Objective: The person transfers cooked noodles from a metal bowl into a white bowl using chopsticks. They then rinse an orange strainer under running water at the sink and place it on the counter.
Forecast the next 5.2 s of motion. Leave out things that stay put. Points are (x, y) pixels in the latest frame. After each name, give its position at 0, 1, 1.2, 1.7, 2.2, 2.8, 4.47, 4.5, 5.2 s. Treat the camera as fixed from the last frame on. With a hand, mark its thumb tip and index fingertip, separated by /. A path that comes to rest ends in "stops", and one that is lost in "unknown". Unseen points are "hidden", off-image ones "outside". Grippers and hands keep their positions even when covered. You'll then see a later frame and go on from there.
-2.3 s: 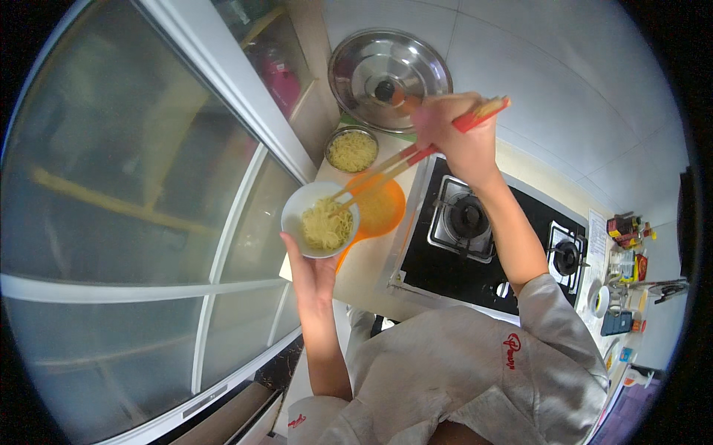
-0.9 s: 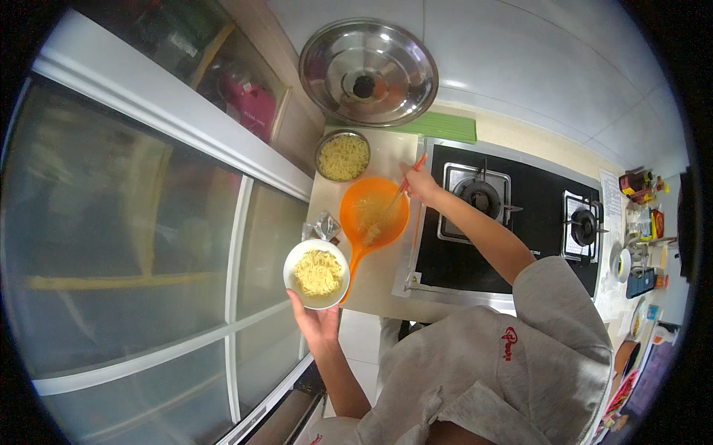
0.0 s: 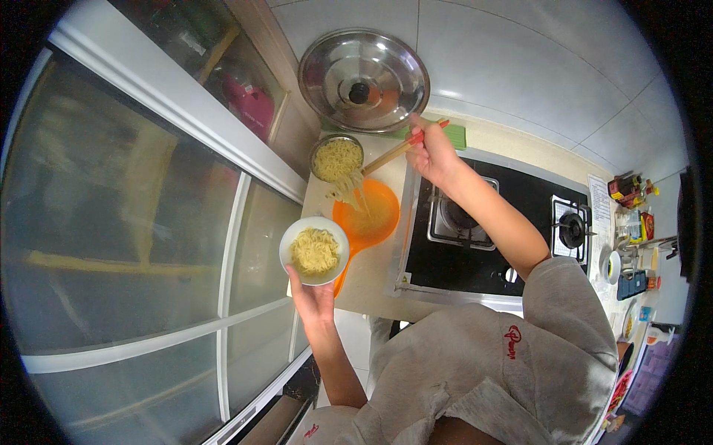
white bowl: (314, 251) (344, 211) (329, 221) (299, 222) (303, 215) (298, 207) (303, 189) (304, 188) (313, 149)
pair of red-topped wooden chopsticks: (392, 154) (393, 133) (399, 154) (352, 155) (381, 145) (368, 124) (353, 65) (353, 55) (335, 44)
bunch of cooked noodles: (336, 159) (336, 159) (336, 159) (336, 159) (342, 169) (335, 155) (313, 95) (309, 89) (285, 91)
left hand: (287, 265)/(299, 247) (309, 229)/(325, 207) (296, 239)/(312, 217) (269, 235)/(286, 222) (275, 227)/(293, 213) (271, 217)/(290, 205) (280, 197)/(284, 188) (282, 196)/(286, 186) (282, 157)/(301, 147)
right hand: (413, 115)/(418, 130) (394, 78)/(407, 110) (417, 94)/(423, 130) (350, 145)/(362, 151) (397, 116)/(393, 129) (391, 97)/(389, 107) (392, 43)/(386, 51) (390, 34)/(383, 42) (372, 10)/(364, 24)

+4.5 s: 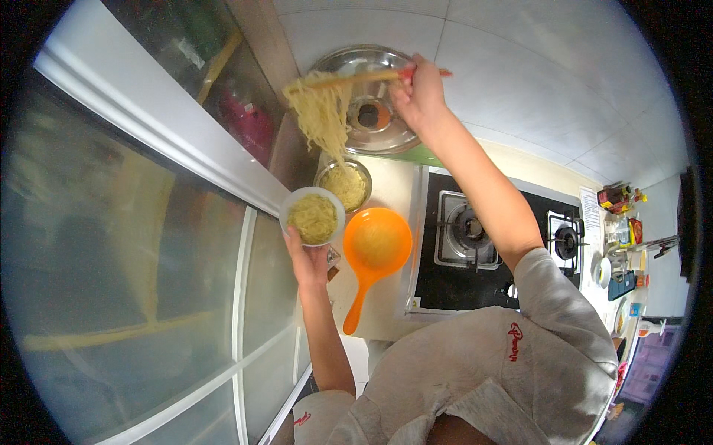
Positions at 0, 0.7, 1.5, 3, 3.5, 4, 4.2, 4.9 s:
white bowl: (312, 217) (323, 177) (350, 188) hidden hidden (345, 211) (360, 218) (364, 222)
pair of red-topped wooden chopsticks: (373, 77) (360, 65) (386, 141) (405, 181) (394, 173) (371, 225) (369, 169) (391, 180)
bunch of cooked noodles: (322, 111) (298, 115) (354, 187) hidden hidden (345, 207) (363, 220) (366, 224)
left hand: (290, 228)/(290, 215) (291, 187)/(307, 173) (313, 193)/(332, 180) unknown
right hand: (414, 56)/(409, 65) (403, 30)/(396, 46) (410, 99)/(404, 125) (374, 179)/(402, 181) (369, 140)/(392, 171) (351, 210)/(373, 210) (362, 119)/(369, 144) (399, 115)/(408, 139)

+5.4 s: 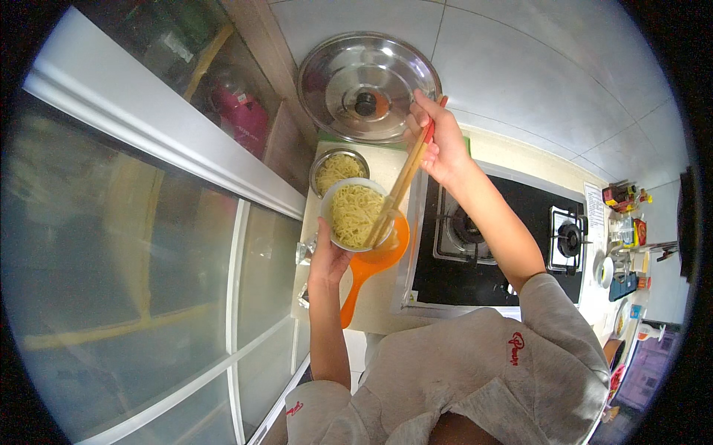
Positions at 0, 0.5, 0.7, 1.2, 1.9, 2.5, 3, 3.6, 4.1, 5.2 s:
white bowl: (358, 215) (372, 226) (366, 239) (305, 281) (306, 323) (321, 327) (312, 331) (315, 319) (318, 314) hidden
pair of red-topped wooden chopsticks: (408, 172) (411, 169) (444, 189) (436, 228) (409, 214) (397, 233) (399, 220) (415, 189) (429, 163) (408, 214)
bunch of cooked noodles: (359, 216) (376, 227) (368, 241) (310, 282) (308, 323) (323, 327) (316, 330) (317, 318) (320, 314) hidden
left hand: (318, 217)/(340, 210) (330, 230)/(352, 218) (319, 248)/(346, 228) (273, 310)/(288, 274) (277, 348)/(287, 315) (292, 348)/(303, 319) (286, 353)/(296, 321) (287, 343)/(297, 313) (289, 338)/(299, 307) unknown
right hand: (420, 92)/(428, 121) (424, 105)/(427, 142) (442, 156)/(448, 178) (478, 172)/(464, 210) (410, 196)/(418, 205) (398, 225)/(410, 231) (410, 190)/(411, 205) (439, 159)/(438, 170) (462, 129)/(465, 147) (408, 205)/(415, 209)

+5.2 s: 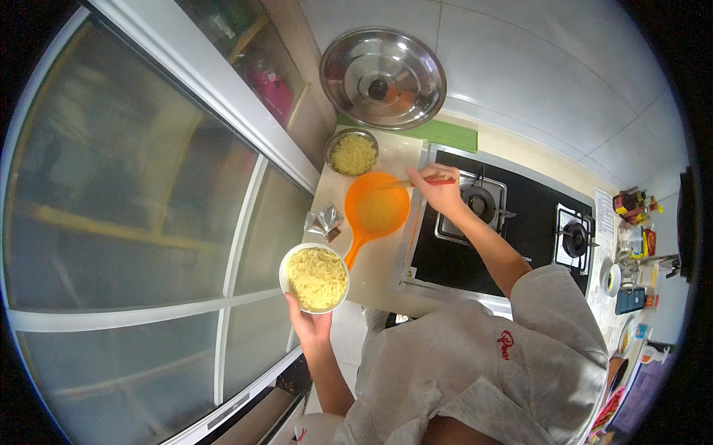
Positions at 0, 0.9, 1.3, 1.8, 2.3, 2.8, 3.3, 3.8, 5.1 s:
white bowl: hidden hidden (317, 286) (316, 263) (332, 231) (369, 200) (313, 215) (302, 226) (302, 231)
pair of red-topped wooden chopsticks: (409, 182) (406, 184) (403, 198) (406, 182) (410, 126) (413, 123) (420, 180) (394, 207) (401, 140)
bunch of cooked noodles: hidden hidden (319, 286) (318, 264) (334, 232) (370, 202) (313, 215) (303, 226) (303, 231)
right hand: (408, 173)/(416, 180) (399, 167)/(405, 183) (412, 176)/(412, 184) (425, 154)/(425, 167) (431, 96)/(434, 111) (423, 81)/(433, 111) (420, 165)/(432, 178) (399, 205)/(412, 215) (425, 117)/(416, 134)

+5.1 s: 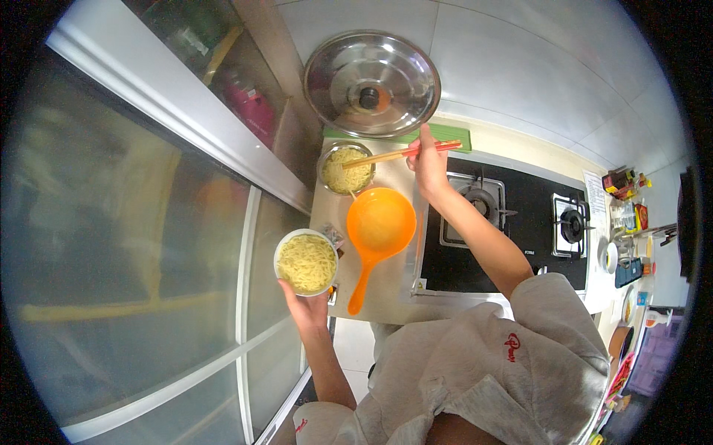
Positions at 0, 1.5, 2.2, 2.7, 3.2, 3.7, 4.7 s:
white bowl: (306, 263) (303, 287) (342, 329) (517, 405) (551, 435) (563, 428) (561, 441)
pair of red-topped wooden chopsticks: (401, 154) (367, 270) (484, 403) outside outside outside outside
orange plastic scoop: (381, 226) (378, 228) (492, 380) outside outside outside outside
bunch of cooked noodles: (308, 263) (304, 287) (342, 330) (518, 405) (551, 435) (563, 428) (561, 441)
left hand: (278, 280)/(293, 257) (273, 298)/(288, 269) (306, 331)/(325, 302) (518, 407)/(524, 391) (560, 432)/(558, 430) (570, 427)/(568, 424) outside
right hand: (424, 127)/(416, 146) (358, 274)/(367, 270) (461, 405)/(461, 408) outside outside outside outside

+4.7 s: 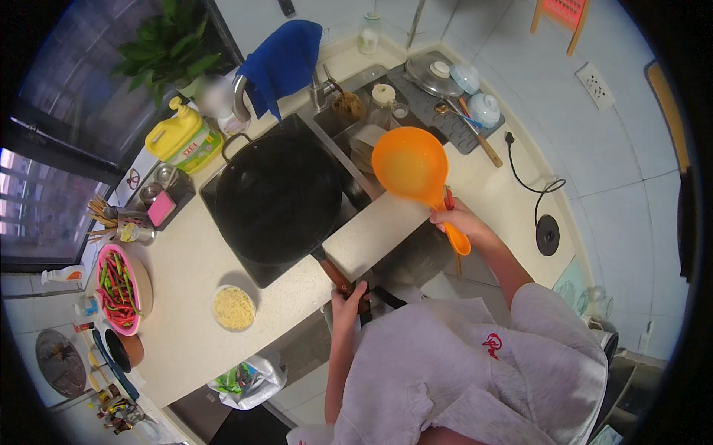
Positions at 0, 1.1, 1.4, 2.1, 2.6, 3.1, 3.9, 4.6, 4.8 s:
orange plastic scoop: (412, 168) (392, 170) (393, 169) (389, 171) (386, 175) (386, 168) (381, 156) stops
right hand: (432, 218)/(434, 214) (409, 221)/(407, 218) (410, 219)/(408, 214) (408, 219)/(408, 212) (409, 221)/(411, 215) (410, 215)/(413, 209) (411, 206)/(416, 198) stops

